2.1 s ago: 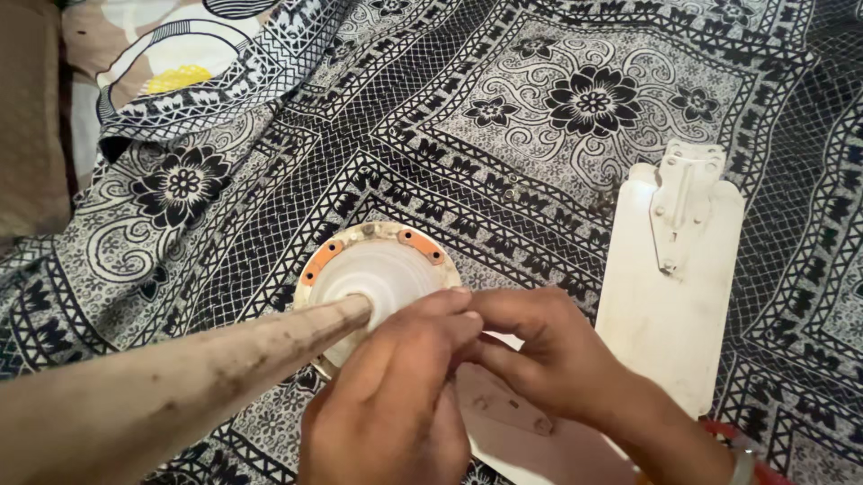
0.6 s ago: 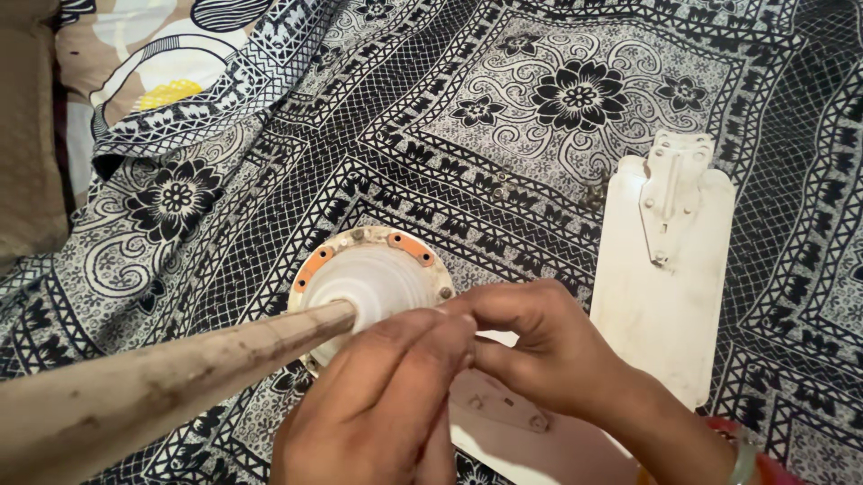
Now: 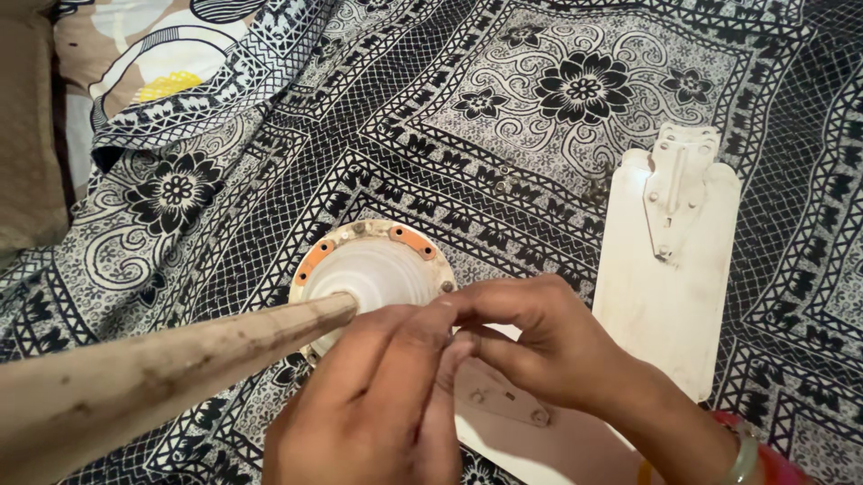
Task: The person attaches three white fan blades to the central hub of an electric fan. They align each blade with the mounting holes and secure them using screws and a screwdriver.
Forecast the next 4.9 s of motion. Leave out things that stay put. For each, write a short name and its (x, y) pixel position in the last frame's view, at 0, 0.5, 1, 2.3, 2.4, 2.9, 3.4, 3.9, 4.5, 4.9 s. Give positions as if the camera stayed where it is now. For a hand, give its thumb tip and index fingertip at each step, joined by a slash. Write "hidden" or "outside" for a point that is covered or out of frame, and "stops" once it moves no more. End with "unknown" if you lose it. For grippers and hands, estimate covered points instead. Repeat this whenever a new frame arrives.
white fan blade: (550, 438) (547, 437) (551, 440) (551, 435) (555, 437) (554, 442) (550, 449) (557, 446) (558, 451) (569, 457)
left hand: (456, 351)/(443, 315) (431, 371)/(448, 309) (445, 354)/(439, 316) (422, 363)/(439, 300) (428, 367)/(451, 303) (435, 355)/(415, 355) (448, 380)/(438, 370) (449, 363)/(430, 365) (437, 386)/(422, 384) (478, 373)/(456, 369)
right hand: (459, 343)/(433, 311) (454, 353)/(436, 321) (438, 353)/(431, 307) (471, 358)/(467, 323) (471, 357)/(472, 321) (461, 381)/(464, 328) (469, 371)/(458, 339) (468, 379)/(467, 325) (469, 378)/(465, 331) (481, 370)/(464, 341)

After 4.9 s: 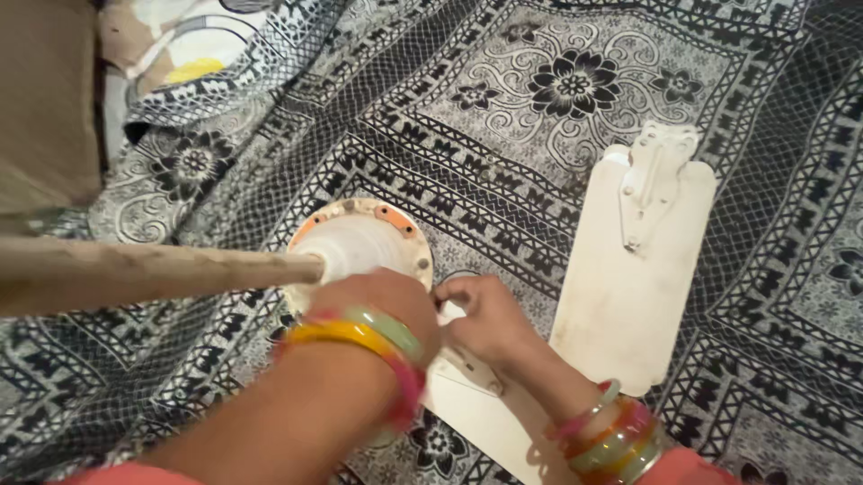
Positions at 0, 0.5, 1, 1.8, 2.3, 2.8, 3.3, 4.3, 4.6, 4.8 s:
white fan blade: (502, 414) (503, 404) (493, 401) (492, 406) (487, 407) (486, 400) (491, 385) stops
dark-handled screwdriver: hidden hidden hidden hidden (330, 377) (344, 364) (344, 362) (336, 362) (349, 365) (346, 341)
left hand: (415, 328)/(401, 325) (399, 312)/(398, 335) (379, 328)/(370, 332) (360, 323)/(354, 301) (341, 376)/(332, 350) (346, 379)/(338, 357) (351, 370)/(347, 330) (366, 354)/(340, 332) (354, 361)/(347, 345) (362, 360)/(345, 326)
right hand: (435, 332)/(424, 306) (422, 331)/(430, 293) (423, 336)/(436, 297) (419, 336)/(428, 301) (400, 345)/(423, 296) (388, 341)/(426, 295) (371, 350)/(338, 331) (369, 356)/(341, 323) (363, 348)/(340, 326) (373, 338)/(356, 316)

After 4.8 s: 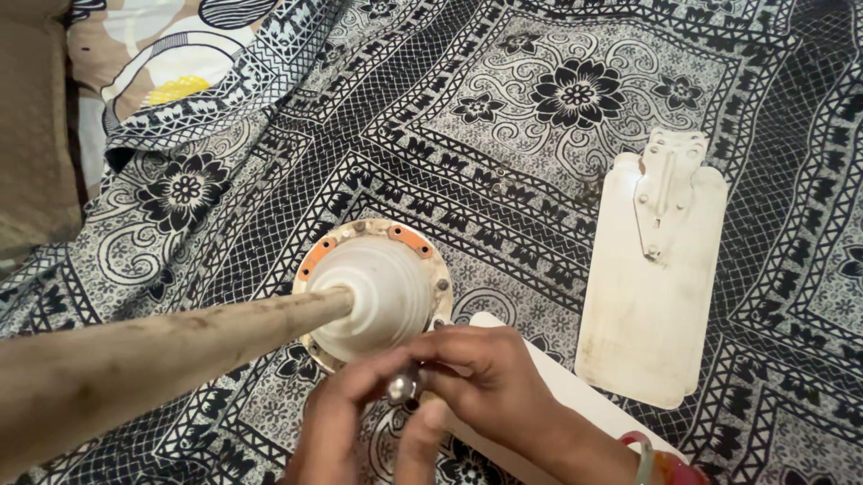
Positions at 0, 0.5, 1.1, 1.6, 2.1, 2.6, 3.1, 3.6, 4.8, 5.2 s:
white fan motor hub with downrod: (371, 296) (371, 296) (371, 296) (371, 296) (371, 296) (371, 296) (371, 296) (371, 296) (374, 314) (367, 304)
white fan blade: (541, 408) (541, 408) (541, 408) (541, 408) (541, 408) (541, 408) (541, 408) (541, 408) (546, 405) (601, 243)
left hand: (427, 407)/(401, 368) (464, 419)/(444, 465) (390, 389)/(399, 433) (406, 382)/(405, 435) (398, 384)/(366, 445) (394, 368)/(443, 388) (447, 361)/(447, 408) (451, 387)/(435, 424) (356, 309)/(340, 272) (329, 251)/(340, 247)
right hand: (421, 376)/(401, 354) (417, 428)/(394, 397) (402, 389)/(392, 369) (409, 399)/(389, 375) (409, 390)/(390, 368) (425, 393)/(413, 380) (431, 381)/(422, 381) (428, 377)/(438, 388) (477, 465)/(477, 316) (503, 271)/(508, 227)

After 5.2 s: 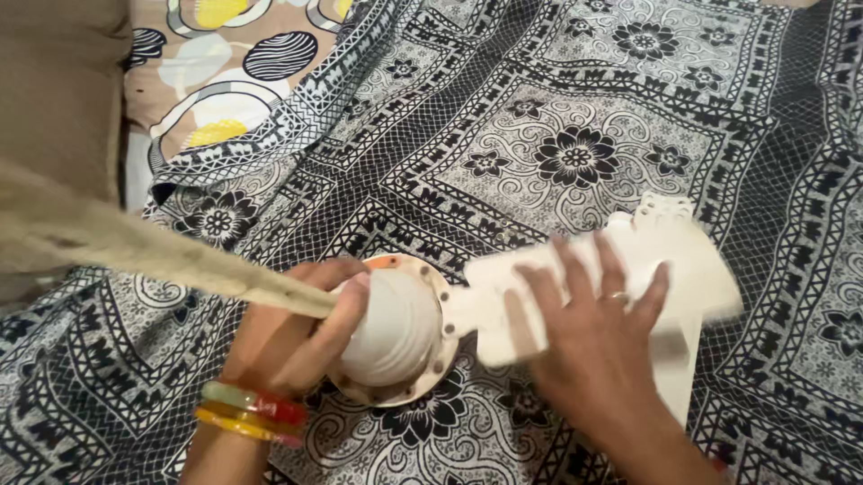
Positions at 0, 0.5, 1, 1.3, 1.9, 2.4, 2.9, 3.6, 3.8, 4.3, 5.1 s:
white fan blade: (600, 287) (501, 185) (464, 185) (465, 181) stops
white fan blade: (657, 345) (657, 345) (657, 345) (657, 345) (657, 345) (670, 301) (672, 311) (677, 335) (684, 349) (665, 372) (665, 372)
left hand: (365, 275)/(371, 273) (343, 277)/(338, 322) (368, 256)/(354, 289) (371, 308)/(319, 325) (486, 387)/(487, 373) (499, 381)/(498, 353) (538, 234)/(537, 219) (530, 239)/(529, 219) (523, 290)/(525, 279) (505, 394)/(503, 381) (410, 421)/(410, 420)
right hand: (512, 305)/(519, 266) (475, 350)/(473, 300) (466, 353)/(460, 290) (462, 353)/(462, 287) (580, 305)/(673, 221) (606, 316)/(684, 228) (610, 317)/(675, 209) (624, 362)/(604, 251) (563, 349)/(553, 269) (569, 360)/(532, 339) (495, 390)/(498, 376)

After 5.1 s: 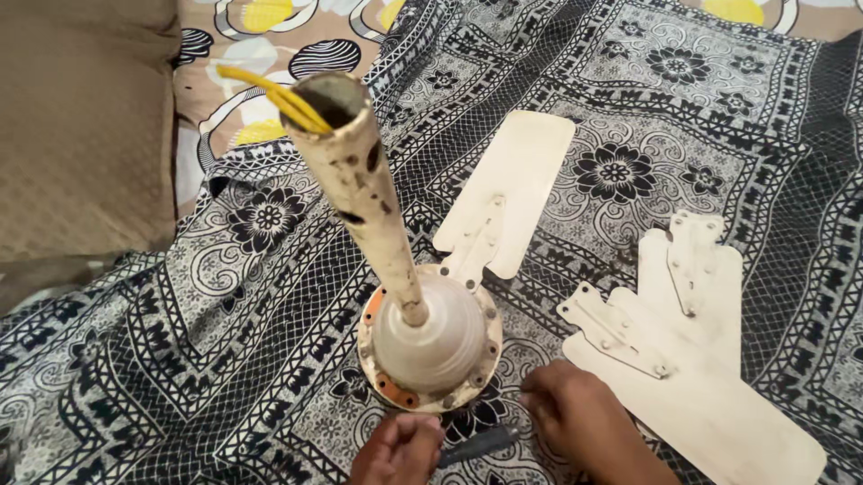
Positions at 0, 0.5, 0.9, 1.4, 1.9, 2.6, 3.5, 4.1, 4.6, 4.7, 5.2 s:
white fan blade: (503, 197) (503, 197) (518, 207) (568, 251) stops
left hand: (434, 425)/(433, 424) (427, 409)/(425, 408) (366, 392)/(385, 379) (427, 436)/(422, 418) (446, 449)/(434, 445) (462, 402)/(459, 389) (463, 403)/(457, 379) (461, 399)/(457, 377) (460, 396)/(456, 377) (460, 395)/(454, 375) (469, 397)/(457, 377)
right hand: (523, 398)/(525, 386) (506, 357)/(494, 336) (498, 347)/(486, 346) (475, 390)/(478, 370) (453, 415)/(452, 400) (490, 391)/(483, 400) (478, 390)/(476, 378) (478, 391)/(475, 376) (477, 389)/(474, 375) (476, 388)/(473, 374) (534, 351)/(544, 328)

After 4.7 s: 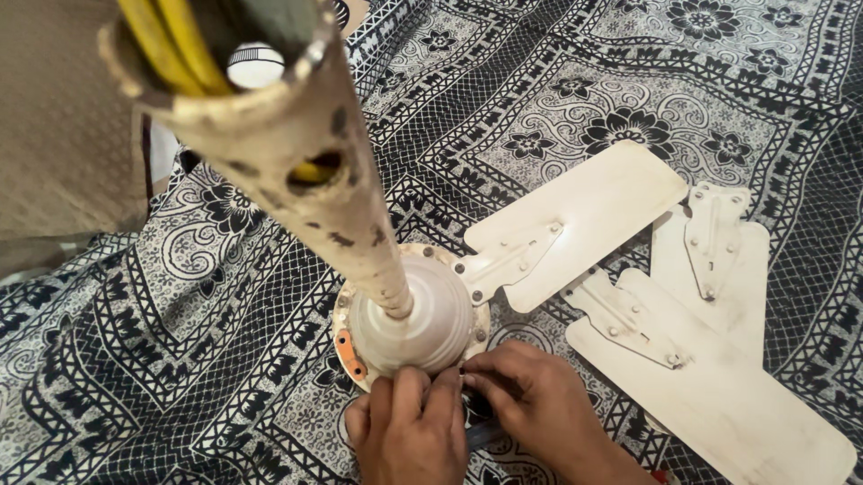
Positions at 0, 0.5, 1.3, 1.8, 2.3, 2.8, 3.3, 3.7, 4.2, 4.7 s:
white fan blade: (707, 380) (707, 380) (702, 376) (713, 380) (705, 401) (705, 401) (705, 401) (705, 401) (705, 401) (714, 424)
left hand: (456, 390)/(450, 369) (466, 392)/(453, 371) (514, 449)/(497, 415) (512, 459)/(492, 429) (510, 454)/(486, 430) (482, 468)/(486, 435) (463, 482)/(461, 458) outside (486, 471)/(497, 449) (483, 464)/(492, 438)
right hand: (473, 381)/(470, 366) (535, 340)/(546, 314) (609, 407)/(640, 278) (630, 419)/(642, 274) (618, 276)/(623, 242) (617, 286)/(619, 260) (493, 469)/(488, 449) (485, 484)/(469, 419) (615, 415)/(659, 318) (605, 381)/(636, 306)

